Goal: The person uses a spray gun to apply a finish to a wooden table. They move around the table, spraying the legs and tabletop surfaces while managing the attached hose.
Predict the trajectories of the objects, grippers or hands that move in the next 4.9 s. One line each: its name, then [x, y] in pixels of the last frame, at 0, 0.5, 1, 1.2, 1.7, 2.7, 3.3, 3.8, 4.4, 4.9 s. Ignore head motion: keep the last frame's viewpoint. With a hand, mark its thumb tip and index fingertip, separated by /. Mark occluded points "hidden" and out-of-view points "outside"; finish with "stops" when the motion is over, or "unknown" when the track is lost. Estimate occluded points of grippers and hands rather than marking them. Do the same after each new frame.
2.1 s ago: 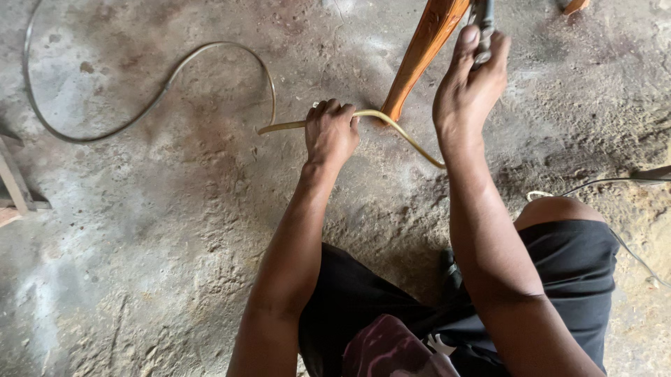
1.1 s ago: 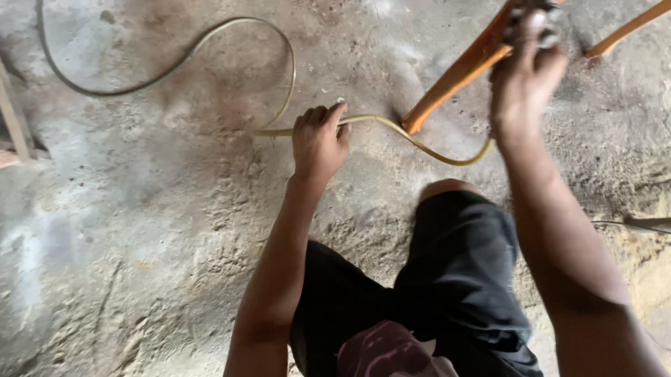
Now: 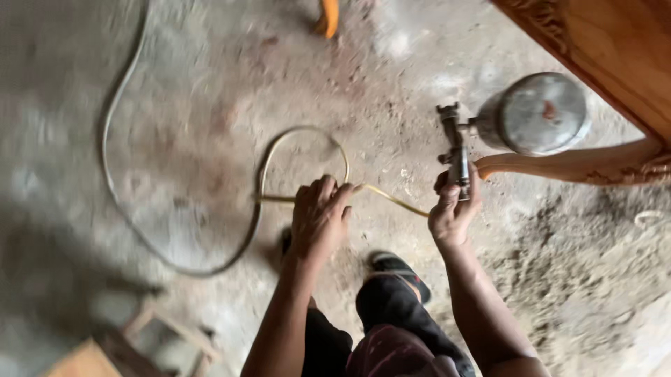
metal spray gun with cup: [459, 136] [530, 176] [604, 253] [616, 253] [537, 168] hidden hidden [409, 42] [631, 267] [617, 278]
long yellow air hose: [362, 187] [390, 168] [405, 181] [403, 181] [374, 167] [303, 129] [279, 118] [316, 138] [404, 194] [415, 194]
left hand: [351, 210]/[351, 188] [378, 174]/[378, 165] [394, 185]/[396, 177] [390, 186]/[394, 178] [362, 174]/[365, 167] [298, 150]/[292, 127] [284, 143]/[266, 121] [319, 155]/[307, 133] [395, 194]/[403, 178] [406, 194]/[413, 179]
right hand: [455, 184]/[454, 149] [497, 215]/[519, 175] [575, 265]/[601, 241] [586, 259]/[616, 237] [524, 182]/[534, 155] unknown

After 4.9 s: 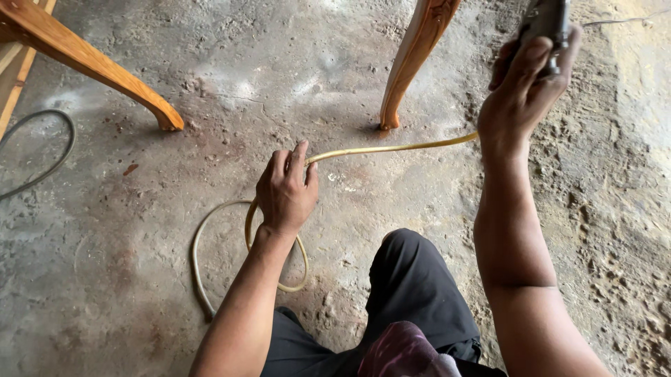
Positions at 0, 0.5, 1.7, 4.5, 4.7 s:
metal spray gun with cup: [547, 23] [557, 24] [234, 51] hidden [125, 94]
long yellow air hose: [320, 157] [314, 157] [247, 152] [171, 178] [227, 189]
left hand: [313, 166]/[302, 143] [307, 166]/[297, 144] [244, 159]/[230, 146] [174, 189]/[145, 183] [200, 178]/[181, 172]
right hand: [551, 46]/[536, 28] [546, 54]/[545, 25] [233, 56]/[243, 35] unknown

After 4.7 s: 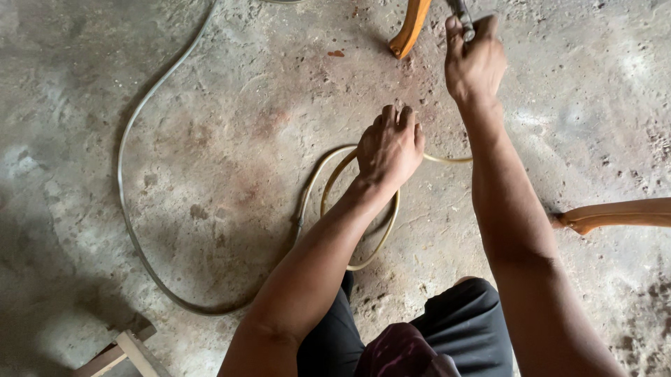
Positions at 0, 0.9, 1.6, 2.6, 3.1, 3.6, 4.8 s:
metal spray gun with cup: [460, 13] [482, 34] [419, 77] outside [653, 284] outside outside
long yellow air hose: [430, 158] [416, 155] [405, 193] [526, 213] [498, 218] [488, 225] outside
left hand: [423, 130]/[412, 109] [406, 127]/[391, 111] [411, 148]/[398, 129] [512, 210]/[520, 202] [490, 216]/[493, 206] [480, 222]/[482, 207] outside
right hand: [453, 16]/[474, 26] [486, 43]/[467, 61] [411, 87]/[427, 97] outside [625, 294]/[637, 299] outside outside

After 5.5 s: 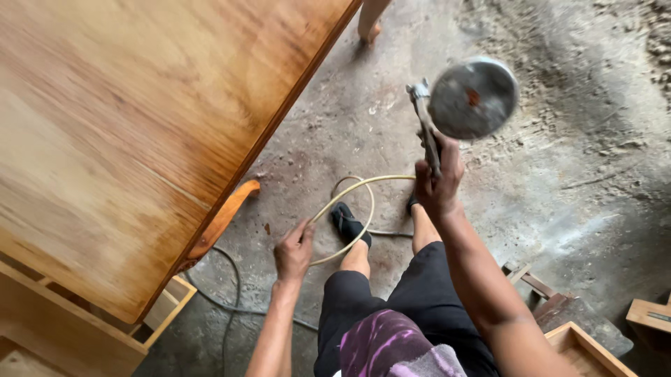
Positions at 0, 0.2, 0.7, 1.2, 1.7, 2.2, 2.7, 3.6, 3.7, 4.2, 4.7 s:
metal spray gun with cup: [427, 124] [515, 126] outside outside outside hidden hidden outside outside outside outside
long yellow air hose: [321, 213] [322, 217] [399, 184] [467, 107] outside outside outside outside outside outside outside
left hand: [313, 227]/[308, 218] [312, 230]/[306, 217] [405, 196]/[387, 182] [478, 111]/[472, 97] outside outside outside outside outside outside outside
right hand: [422, 160]/[433, 135] [518, 174]/[510, 137] [642, 37]/[627, 30] outside unknown

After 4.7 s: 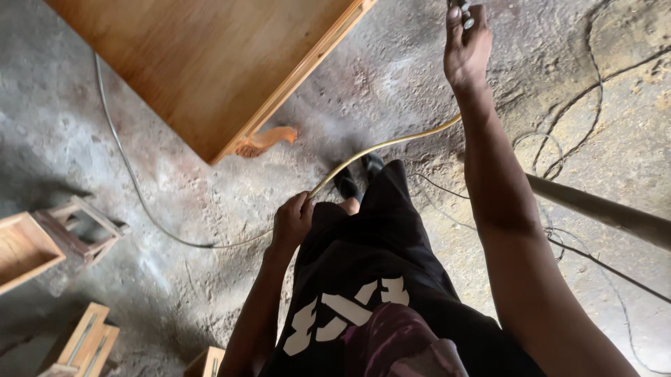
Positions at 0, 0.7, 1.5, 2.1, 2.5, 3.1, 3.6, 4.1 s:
metal spray gun with cup: [462, 10] [439, 25] [414, 41] [300, 224] [324, 180] [310, 190] [305, 201] [302, 197]
long yellow air hose: [320, 186] [362, 144] [278, 214] [243, 306] [346, 234] [309, 237] [316, 260] [316, 260]
left hand: [311, 200]/[310, 194] [356, 157]/[351, 149] [268, 230]/[268, 227] [234, 316]/[231, 312] [362, 251]/[354, 240] [288, 203]/[290, 190] [292, 214]/[286, 204] [275, 204]/[287, 204]
right hand: [456, 17]/[460, 12] outside [421, 63]/[420, 63] [319, 241]/[315, 218] [338, 196]/[334, 183] [333, 200]/[317, 191] [318, 203]/[303, 196] [316, 203]/[304, 192]

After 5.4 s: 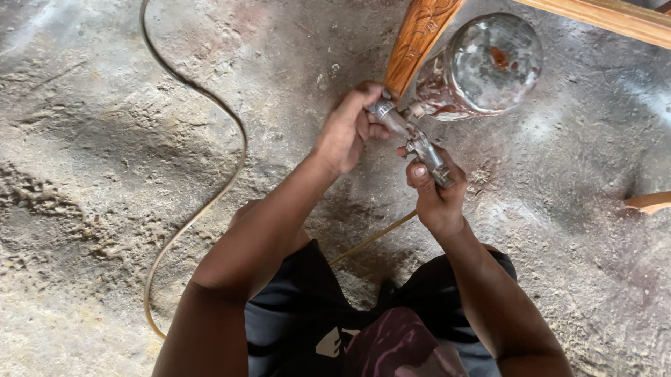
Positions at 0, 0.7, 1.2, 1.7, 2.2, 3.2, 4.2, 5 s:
metal spray gun with cup: [414, 136] [418, 136] [609, 133] outside [540, 205] [462, 156] [424, 172] [558, 171]
long yellow air hose: [351, 250] [351, 250] [416, 227] [365, 182] [393, 182] [334, 167] [353, 193] [374, 171]
left hand: [382, 94]/[390, 100] [405, 99]/[386, 124] [432, 211]/[450, 183] [342, 193]/[337, 192] [370, 184]/[359, 186] [315, 167]/[300, 164] [338, 192]/[324, 196] [346, 165]/[335, 162]
right hand: [417, 165]/[409, 146] [412, 161]/[413, 138] [591, 171]/[582, 125] [658, 262]/[634, 235] [536, 220]/[519, 213] [476, 165]/[445, 171] [432, 178]/[415, 190] [578, 197]/[532, 181]

